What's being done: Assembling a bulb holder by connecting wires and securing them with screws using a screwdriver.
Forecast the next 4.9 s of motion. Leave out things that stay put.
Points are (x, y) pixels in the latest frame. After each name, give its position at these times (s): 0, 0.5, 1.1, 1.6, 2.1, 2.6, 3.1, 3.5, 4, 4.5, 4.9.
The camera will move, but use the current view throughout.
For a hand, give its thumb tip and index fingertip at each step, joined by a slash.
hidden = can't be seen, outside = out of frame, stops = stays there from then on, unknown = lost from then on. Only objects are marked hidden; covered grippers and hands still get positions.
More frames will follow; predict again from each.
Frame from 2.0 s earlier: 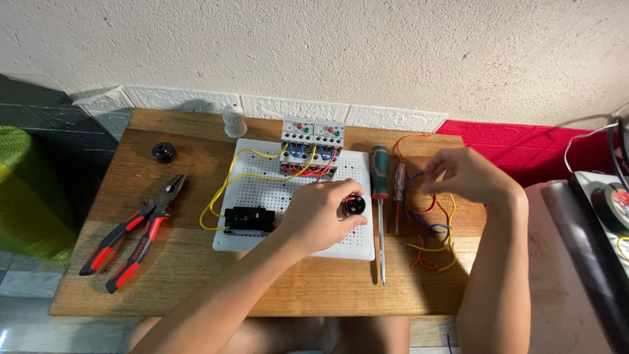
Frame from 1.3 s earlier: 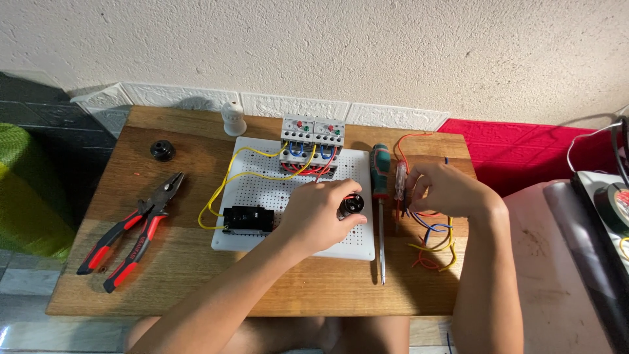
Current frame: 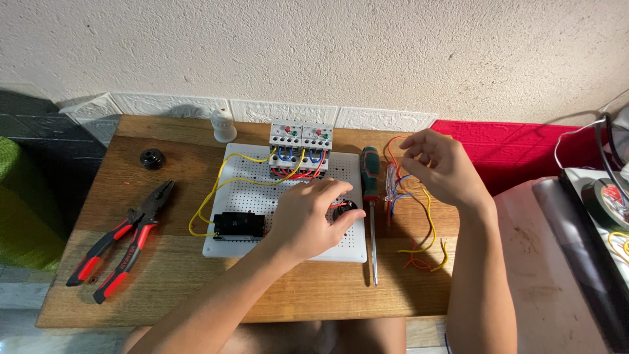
red wire: hidden (337, 207) (343, 182) (342, 183) (333, 197) (328, 177) (338, 172) (340, 175) (341, 204) (346, 192) (339, 187)
left hand: (360, 211)/(352, 189) (358, 204)/(352, 184) (345, 185)/(346, 187) (344, 184)/(343, 188) (335, 175)/(340, 182) (318, 160)/(320, 165) (327, 165)/(324, 169) (333, 170)/(328, 177) (341, 189)/(346, 202) (342, 206)/(348, 206) (332, 187)/(338, 194)
right hand: (407, 164)/(403, 148) (402, 158)/(401, 142) (367, 173)/(360, 163) (354, 178)/(345, 177) (355, 175)/(349, 172) (337, 187)/(342, 181) (359, 167)/(357, 168) (366, 163)/(358, 170) (358, 172)/(352, 178) (357, 176)/(351, 179) (351, 178)/(352, 179)

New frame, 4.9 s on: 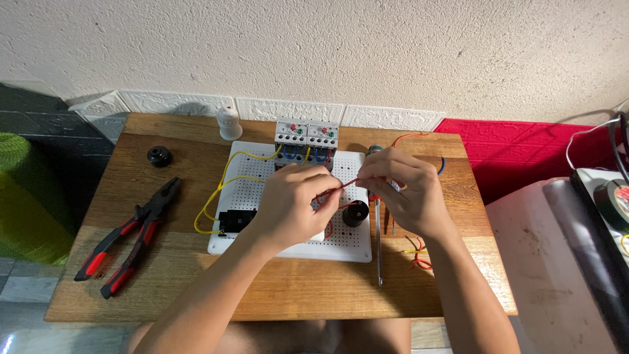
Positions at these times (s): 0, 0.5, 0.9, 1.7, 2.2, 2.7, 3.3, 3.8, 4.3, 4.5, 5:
green-handled screwdriver: (376, 202) (376, 202) (376, 202) (376, 202) (376, 199) (384, 201) (431, 128) (411, 121) (407, 128) (418, 131) (412, 132)
red wire: (345, 185) (341, 179) (340, 179) (368, 257) (351, 270) (335, 275) stops
red wire: (336, 206) (336, 206) (336, 206) (336, 206) (336, 206) (336, 206) (322, 167) (324, 168) (322, 169) (323, 169) (348, 208)
left hand: (338, 185)/(343, 192) (330, 176)/(334, 182) (332, 180)/(333, 187) (361, 250)/(353, 255) (364, 243)/(361, 242) (364, 222)/(365, 193) (362, 228)/(357, 207) (361, 226)/(355, 202) (360, 226)/(356, 204) (359, 226)/(354, 201) (353, 213)/(353, 211)
right hand: (357, 176)/(358, 177) (350, 184)/(351, 177) (351, 172)/(350, 173) (377, 162)/(385, 155) (372, 169)/(391, 151) (370, 166)/(378, 140) (461, 94)/(511, 3) (409, 103)/(439, 24) (410, 95)/(457, 28) (398, 88)/(454, 34) (414, 95)/(439, 35)

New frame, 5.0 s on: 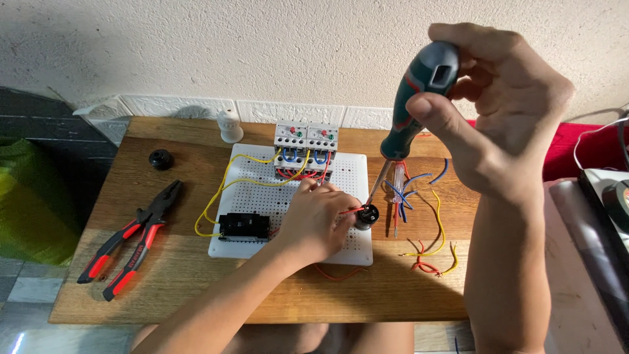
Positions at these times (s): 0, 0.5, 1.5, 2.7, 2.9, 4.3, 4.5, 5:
green-handled screwdriver: (400, 140) (399, 141) (413, 147) (409, 150) (408, 148) (416, 157) (415, 158) (396, 160)
black bulb holder body: (366, 215) (358, 220) (356, 218) stops
red wire: (349, 210) (321, 174) (325, 173) (326, 175) (326, 175) (316, 177) (314, 180) (315, 183)
left hand: (355, 215)/(355, 213) (374, 233)/(357, 217) (368, 230)/(358, 209) (356, 226)/(355, 216) (357, 227)/(354, 216) (355, 226)/(335, 230) stops
right hand: (412, 97)/(437, 35) (411, 84)/(447, 36) (459, 118)/(462, 57) (479, 98)/(446, 41) (439, 100)/(453, 35) (463, 131)/(477, 66) (465, 125)/(473, 63) (457, 114)/(437, 66)

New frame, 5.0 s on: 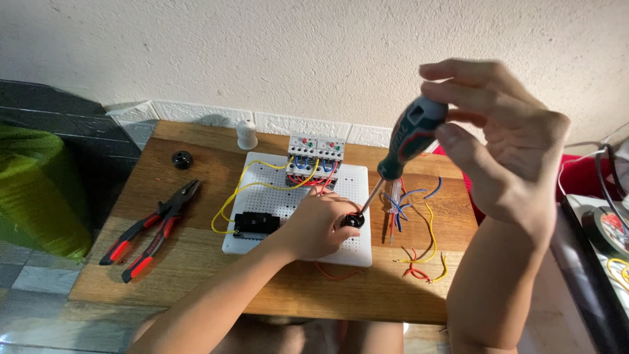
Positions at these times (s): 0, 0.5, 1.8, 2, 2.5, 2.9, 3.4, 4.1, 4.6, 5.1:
green-handled screwdriver: (395, 161) (405, 155) (402, 158) (400, 160) (411, 149) (412, 168) (377, 194) (378, 204) stops
red wire: (327, 181) (327, 182) (327, 181) (327, 181) (327, 182) (343, 217) (346, 215) (331, 175) (331, 174) (347, 205)
left hand: (356, 230)/(339, 232) (359, 234)/(356, 223) (357, 233)/(356, 224) (357, 233)/(354, 224) (361, 235)/(358, 213) (346, 221)/(354, 212) (345, 217)/(344, 222) (344, 212)/(341, 221) (341, 213)/(340, 218) (341, 207)/(344, 209)
right hand: (443, 129)/(429, 93) (448, 119)/(439, 76) (438, 123)/(446, 68) (440, 128)/(423, 81) (448, 102)/(475, 45) (420, 118)/(421, 101) (379, 152)/(380, 147) (362, 240)/(356, 202) (353, 235)/(351, 217) (350, 232)/(350, 207)

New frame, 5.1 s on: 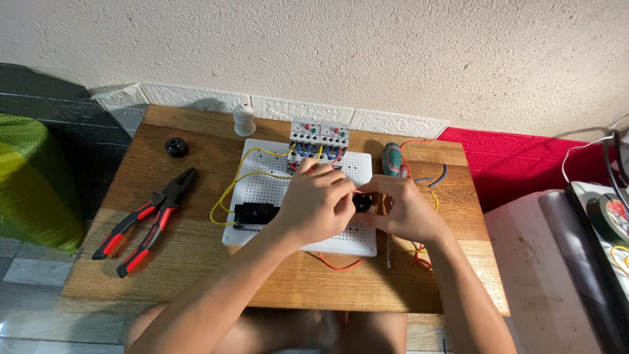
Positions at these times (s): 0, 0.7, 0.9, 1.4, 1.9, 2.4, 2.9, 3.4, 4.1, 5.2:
black bulb holder cap: (176, 147) (176, 147) (200, 146) (301, 142) (405, 156) (396, 156) (384, 165) (372, 174) (374, 180) (370, 186)
red wire: (354, 192) (365, 186) (362, 188) (365, 191) (369, 183) (373, 177) (367, 181) (356, 186) (359, 185) hidden
left hand: (348, 194)/(351, 196) (363, 193)/(356, 193) (362, 192)/(355, 193) (362, 194)/(355, 197) (365, 193)/(366, 192) (366, 186)/(369, 185) (362, 188)/(364, 188) (358, 190)/(360, 191) (367, 187)/(363, 164) (370, 198)/(378, 169)
right hand: (356, 219)/(356, 194) (197, 159)/(189, 147) (184, 164)/(185, 154) (303, 156)/(299, 126) (400, 170)/(417, 168) (407, 154)/(388, 144) (388, 166)/(389, 172) (370, 186)/(380, 145) (381, 175)/(372, 160) (377, 172)/(375, 173)

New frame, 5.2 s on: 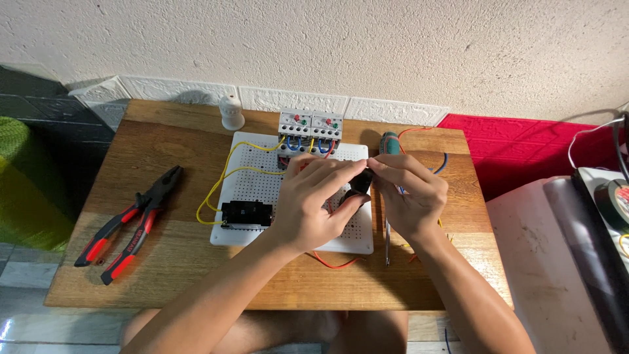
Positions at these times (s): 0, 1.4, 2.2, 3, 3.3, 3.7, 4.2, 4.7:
black bulb holder body: (351, 200) (351, 200) (366, 174) stops
black bulb holder cap: (361, 181) hidden hidden (325, 158) (326, 159) hidden hidden hidden
red wire: hidden (356, 174) (349, 174) (340, 175) stops
left hand: (361, 194)/(369, 163) (351, 180)/(358, 174) (347, 174)/(351, 176) stops
right hand: (369, 166)/(366, 167) (361, 225)/(363, 167) (362, 191)/(359, 159) stops

